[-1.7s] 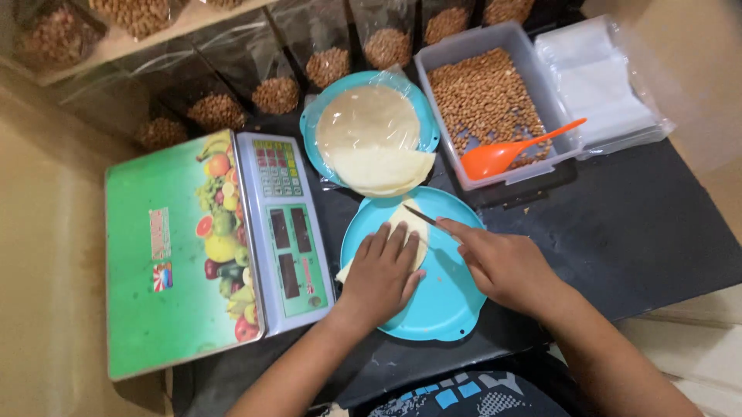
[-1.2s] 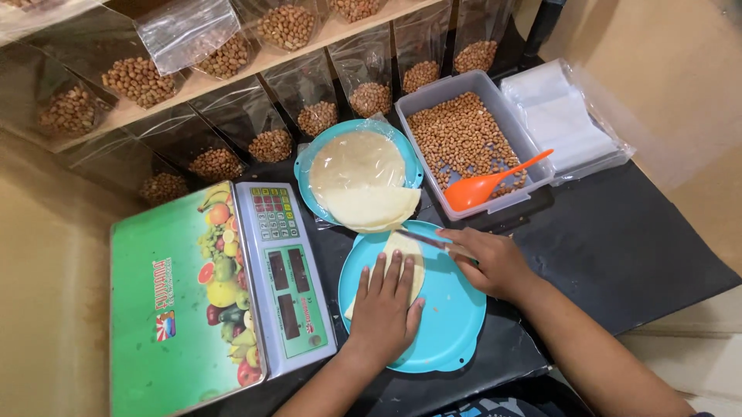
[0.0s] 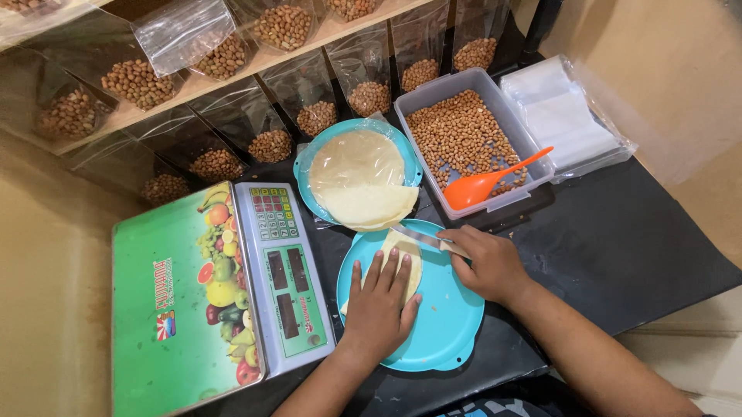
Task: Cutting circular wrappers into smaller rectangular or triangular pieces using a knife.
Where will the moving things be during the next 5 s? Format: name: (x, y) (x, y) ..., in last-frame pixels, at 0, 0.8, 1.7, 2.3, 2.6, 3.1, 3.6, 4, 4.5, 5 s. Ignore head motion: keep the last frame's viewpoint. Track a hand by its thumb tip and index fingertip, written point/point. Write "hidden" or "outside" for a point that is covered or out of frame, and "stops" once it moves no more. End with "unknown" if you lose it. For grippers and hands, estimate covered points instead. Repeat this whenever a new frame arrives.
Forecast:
small kitchen knife: (437, 242) (439, 244) (441, 226) (417, 254) (418, 255) (410, 259) (408, 260) (411, 261) (423, 266) (433, 272)
left hand: (416, 299)/(405, 258) (418, 291)/(406, 262) (416, 294)/(404, 261) (418, 300)/(402, 270) stops
right hand: (453, 253)/(442, 236) (455, 255)/(446, 239) (457, 251)/(445, 225) (443, 283)/(413, 246) (444, 279)/(423, 254) (444, 286)/(408, 255) (444, 287)/(406, 257) (443, 285)/(408, 255) (461, 294)/(423, 263) (478, 301)/(433, 270)

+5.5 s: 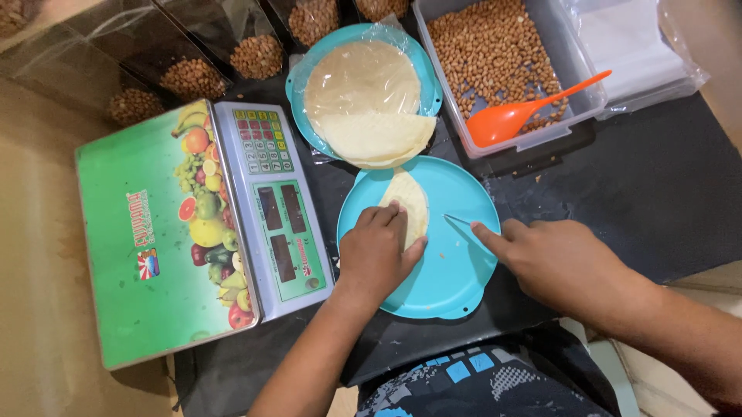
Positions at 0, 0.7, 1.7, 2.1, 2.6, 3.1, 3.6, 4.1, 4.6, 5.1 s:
small kitchen knife: (474, 226) (453, 151) (426, 172) (425, 170) (451, 142) (454, 139) (434, 154) (427, 224) (414, 225) (414, 225)
folded pastry wrapper: (398, 213) (415, 231) (424, 237) (423, 240) (415, 259) (413, 232) (415, 221) (404, 220) stops
triangular wrapper piece: hidden hidden hidden hidden (442, 169) (425, 176) stops
left hand: (421, 243)/(401, 212) (427, 247)/(391, 194) (422, 222)/(427, 218) (421, 220)/(427, 217) (416, 225)/(422, 225) (407, 216)/(383, 174) (429, 253)/(413, 219) (415, 265)/(412, 234) (417, 264)/(411, 233) (419, 267)/(407, 238)
right hand: (520, 262)/(473, 221) (448, 195)/(447, 173) (439, 199)/(440, 210) (438, 200)/(441, 212) (457, 180)/(456, 187) (450, 185)/(451, 162) (465, 183)/(447, 160) (469, 261)/(430, 224) (456, 259)/(416, 224) (458, 259)/(418, 223)

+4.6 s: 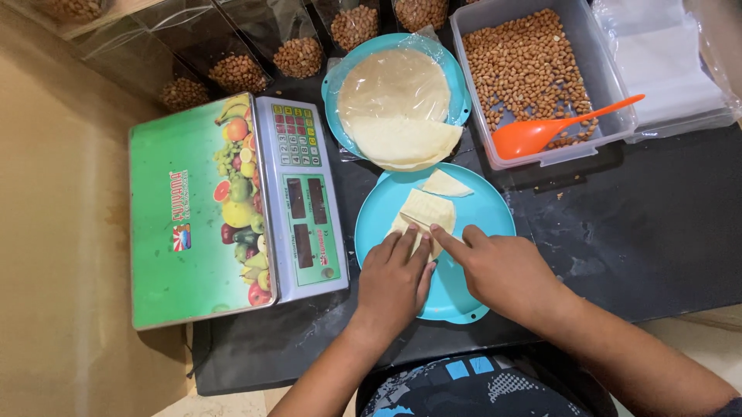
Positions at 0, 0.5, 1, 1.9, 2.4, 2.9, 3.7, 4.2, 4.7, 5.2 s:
small kitchen knife: (430, 228) (430, 229) (426, 221) (445, 230) (449, 233) (466, 243) (499, 238) (470, 148) (454, 163) (445, 168)
folded pastry wrapper: (419, 225) (418, 227) (418, 225) (417, 221) (418, 222) (419, 223) (422, 225) (439, 222) (442, 214) (439, 221)
left hand: (430, 268)/(427, 236) (432, 270)/(423, 240) (428, 268)/(420, 238) (427, 265)/(419, 236) (427, 266)/(421, 237) (428, 266)/(420, 239) (434, 270)/(425, 237) (396, 215)/(401, 211) (437, 214)/(432, 202) (438, 208)/(437, 209)
right hand: (470, 266)/(433, 227) (472, 267)/(435, 227) (466, 256)/(425, 218) (483, 266)/(444, 227) (491, 269)/(451, 231) (513, 281)/(468, 238) (565, 285)/(500, 230) (467, 213)/(460, 169) (466, 201)/(459, 198) (461, 200)/(450, 198)

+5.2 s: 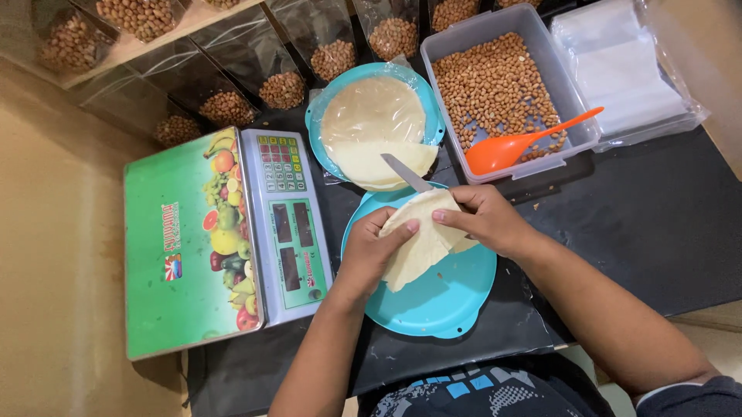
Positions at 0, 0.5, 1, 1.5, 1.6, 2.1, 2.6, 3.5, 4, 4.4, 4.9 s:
small kitchen knife: (421, 185) (422, 185) (443, 167) (459, 164) (439, 170) (437, 171) (422, 182) (432, 214) (431, 181) (438, 223) (413, 252)
folded pastry wrapper: (419, 236) (415, 237) (394, 244) (382, 196) (385, 208) (423, 212) (418, 217) (339, 198) (384, 244) (396, 240) (393, 243)
rectangular wrapper piece: hidden hidden (455, 197) (423, 221) (423, 221) hidden hidden (411, 221) (414, 211) (411, 204) (411, 204)
left hand: (415, 224)/(416, 225) (412, 225)/(416, 224) (394, 217)/(401, 215) (374, 210)/(366, 209) (389, 232)/(392, 228) (401, 224)/(397, 197) (411, 221)/(415, 212) (331, 204)/(324, 190) (380, 252)/(355, 232) (394, 279)/(390, 257) (405, 295)/(399, 262)
right hand: (437, 215)/(429, 213) (437, 218)/(434, 217) (452, 202)/(448, 197) (450, 202)/(446, 177) (447, 216)/(439, 203) (447, 212)/(441, 201) (438, 224)/(428, 208) (421, 246)/(423, 227) (437, 216)/(434, 202) (467, 253)/(441, 220) (450, 284)/(415, 248)

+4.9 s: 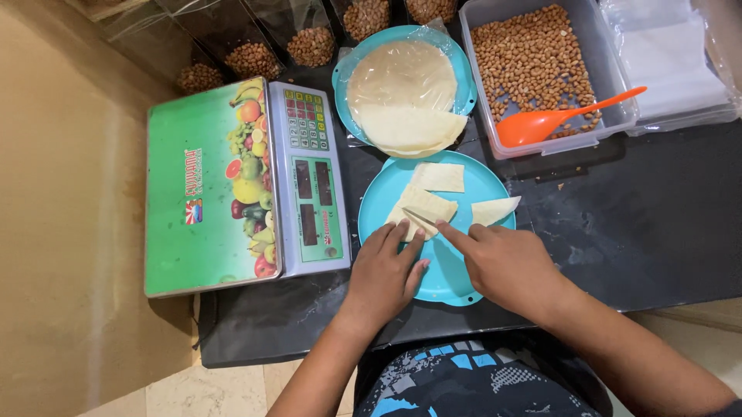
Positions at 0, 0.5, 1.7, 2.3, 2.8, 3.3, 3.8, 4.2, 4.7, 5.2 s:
small kitchen knife: (437, 225) (423, 218) (463, 244) (489, 235) (498, 146) (476, 126) (489, 121) (465, 139) (461, 154) (451, 164)
folded pastry wrapper: (417, 214) (411, 210) (412, 212) (416, 213) (412, 203) (455, 161) (477, 164) (458, 179) (455, 192) (463, 202)
left hand: (425, 267)/(422, 233) (427, 265)/(417, 229) (421, 261)/(416, 229) (416, 248)/(415, 230) (398, 231)/(404, 210) (420, 161)/(431, 155) (460, 185)/(465, 169) (441, 193)/(442, 175) (444, 193)/(444, 183) (445, 197)/(447, 197)
right hand: (472, 259)/(440, 221) (462, 255)/(428, 213) (507, 284)/(466, 239) (541, 280)/(492, 229) (515, 183)/(498, 164) (487, 186)/(487, 161) (502, 176)/(500, 165) (480, 189)/(481, 181) (471, 193)/(468, 183) (473, 195)/(463, 190)

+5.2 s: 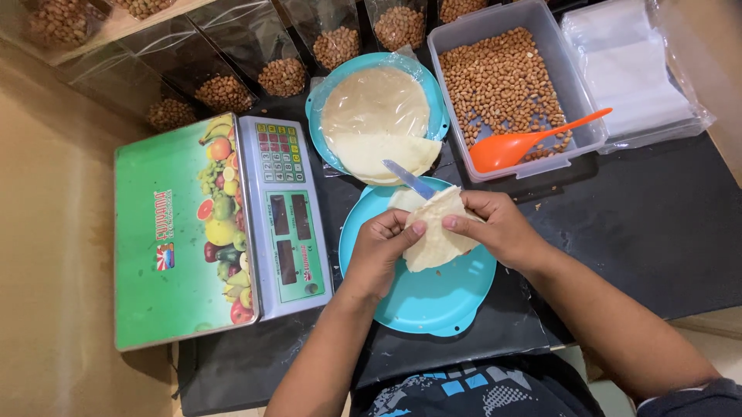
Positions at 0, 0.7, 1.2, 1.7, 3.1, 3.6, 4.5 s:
small kitchen knife: (425, 191) (426, 186) (413, 202) (421, 204) (435, 211) (434, 214) (463, 186)
folded pastry wrapper: (438, 231) (439, 230) (438, 235) (421, 252) (377, 257) (344, 262) (344, 262)
rectangular wrapper piece: hidden hidden hidden (463, 231) (426, 226) (433, 241) (429, 222)
left hand: (421, 225)/(424, 224) (419, 224)/(424, 222) (424, 233)/(425, 229) (412, 235)/(418, 234) (372, 277)/(385, 256) (425, 251)/(428, 235) (429, 239)/(420, 223)
right hand: (449, 221)/(439, 215) (448, 222)/(436, 215) (451, 224)/(427, 217) (468, 222)/(445, 227) (438, 237)/(438, 228) (444, 241)/(443, 232) (466, 212)/(466, 207)

